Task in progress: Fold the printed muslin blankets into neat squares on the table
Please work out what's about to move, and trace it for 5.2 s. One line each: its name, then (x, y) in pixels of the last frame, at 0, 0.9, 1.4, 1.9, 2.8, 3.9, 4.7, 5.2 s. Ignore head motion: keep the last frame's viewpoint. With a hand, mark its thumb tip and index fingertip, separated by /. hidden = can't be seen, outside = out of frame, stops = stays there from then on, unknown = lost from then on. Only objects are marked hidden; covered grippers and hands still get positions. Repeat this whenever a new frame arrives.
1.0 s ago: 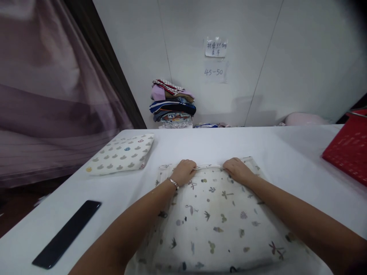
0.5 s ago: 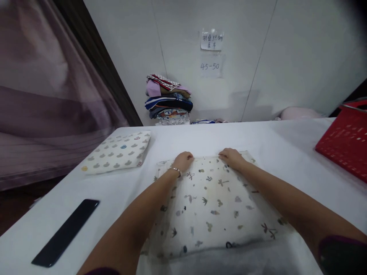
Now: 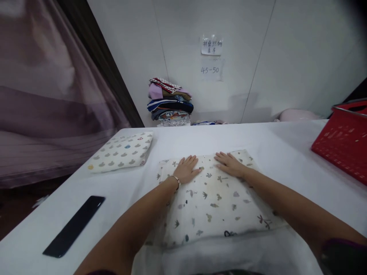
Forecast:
white muslin blanket with cactus and palm print: (215, 197) (214, 194) (218, 196) (180, 213) (176, 207) (178, 203) (181, 204) (179, 207)
left hand: (201, 169)/(198, 159) (158, 195)/(153, 197) (158, 202)/(152, 209) (142, 198)/(157, 197) (152, 215)/(147, 201) (159, 165)/(161, 167) (156, 167)/(159, 169) (155, 200)/(154, 202)
right hand: (218, 165)/(215, 157) (267, 186)/(269, 186) (268, 184)/(263, 175) unknown

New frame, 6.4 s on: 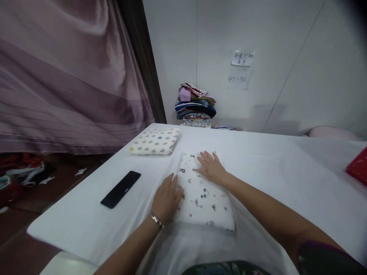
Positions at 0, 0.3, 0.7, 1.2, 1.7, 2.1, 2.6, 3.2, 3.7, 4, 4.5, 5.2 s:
white muslin blanket with cactus and palm print: (205, 192) (204, 189) (204, 187) (205, 187) (214, 193) (213, 193) (212, 195) (211, 196) (209, 194) (211, 197) (207, 203) (209, 196)
left hand: (182, 191)/(178, 178) (190, 200)/(186, 184) (180, 191)/(175, 183) (186, 190)/(176, 190) (190, 199)/(183, 201) (184, 225)/(184, 227) (193, 233)/(187, 231) (193, 227)/(190, 226) (185, 241)/(183, 222) (189, 242)/(183, 220) (188, 237)/(185, 220) (190, 242)/(188, 220)
right hand: (197, 170)/(197, 157) (204, 166)/(204, 157) (233, 183)/(233, 177) (227, 210)/(225, 197) (246, 211)/(245, 195) (199, 245)/(191, 223) (200, 224)/(197, 207) (203, 221)/(199, 205) (201, 236)/(187, 225) (201, 235)/(185, 225) (199, 190)/(192, 185) (189, 164)/(184, 165)

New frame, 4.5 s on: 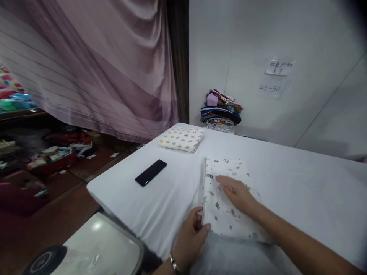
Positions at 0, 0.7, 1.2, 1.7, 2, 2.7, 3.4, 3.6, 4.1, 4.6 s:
white muslin blanket with cactus and palm print: (229, 200) (231, 194) (230, 194) (230, 194) (230, 193) (229, 193) (229, 194) (229, 194) (230, 198) (233, 197)
left hand: (208, 226)/(205, 211) (209, 231)/(207, 212) (210, 230)/(208, 212) (209, 228)/(209, 211) (210, 229)/(209, 212) (209, 229)/(208, 212) (206, 233)/(208, 209) (205, 233)/(207, 206) (207, 232)/(207, 215) (208, 198)/(205, 188)
right hand: (223, 186)/(216, 180) (212, 161)/(208, 161) (211, 161)/(205, 162) (211, 161)/(206, 161) (211, 163)/(206, 163) (211, 162)/(207, 162) (207, 161)/(202, 158) (206, 162)/(204, 159) (204, 170)/(203, 161) (227, 170)/(228, 160)

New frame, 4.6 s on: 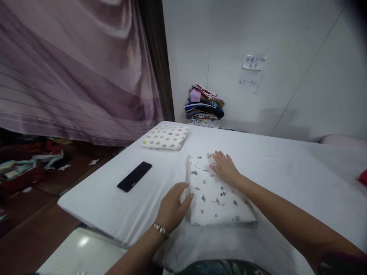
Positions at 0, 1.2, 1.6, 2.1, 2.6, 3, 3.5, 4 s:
white muslin blanket with cactus and palm print: (217, 189) (218, 188) (222, 191) (228, 197) (220, 200) (209, 188) (199, 177) (200, 172)
left hand: (192, 194)/(190, 185) (201, 184)/(197, 184) (203, 190)/(195, 185) (207, 196)/(212, 198) (196, 184)/(205, 188) unknown
right hand: (211, 165)/(212, 155) (247, 198)/(243, 190) (252, 202)/(249, 192) (259, 208)/(254, 195) (249, 212)/(239, 212) (242, 198)/(234, 193) (248, 202)/(242, 200) (234, 177)/(229, 178)

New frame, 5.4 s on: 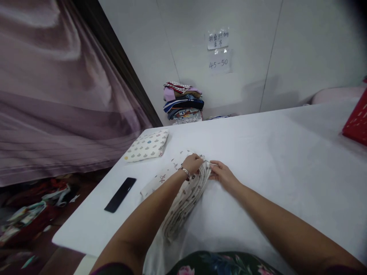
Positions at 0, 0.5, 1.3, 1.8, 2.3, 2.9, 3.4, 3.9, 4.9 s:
white muslin blanket with cactus and palm print: (177, 183) (175, 185) (177, 185) (173, 179) (176, 183) (183, 187) (184, 176) (196, 144) (201, 158)
left hand: (202, 160)/(201, 163) (208, 165)/(206, 162) (201, 165)/(201, 157) (210, 169)/(211, 159) (224, 184)/(218, 159) (153, 212)/(146, 211) (155, 191)/(158, 190) (172, 149)/(175, 149) (179, 176)/(178, 170)
right hand: (210, 165)/(210, 162) (209, 168)/(212, 165) (211, 163)/(212, 163) (213, 166)/(212, 161) (214, 163)/(213, 164) (210, 163)/(210, 167) (213, 153)/(210, 154) (227, 144)/(227, 141) (237, 168)/(241, 168)

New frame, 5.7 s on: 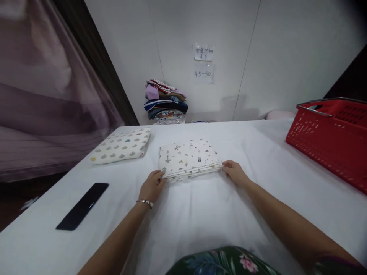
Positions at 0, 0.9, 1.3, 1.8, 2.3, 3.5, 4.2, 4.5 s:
white muslin blanket with cactus and palm print: (189, 158) (189, 159) (189, 160) (190, 160) (191, 160) (187, 171) stops
left hand: (164, 178)/(165, 174) (162, 176)/(161, 175) (164, 152)/(160, 153) (165, 152)/(160, 153) (164, 147)/(160, 150) (142, 177)/(139, 178) (167, 184)/(173, 190) (177, 183)/(176, 183)
right hand: (223, 168)/(223, 166) (217, 156)/(218, 158) (202, 139)/(207, 140) (206, 137)/(208, 141) (205, 138)/(207, 141) (193, 154)/(193, 148) (192, 157)/(190, 152) (192, 157)/(192, 153)

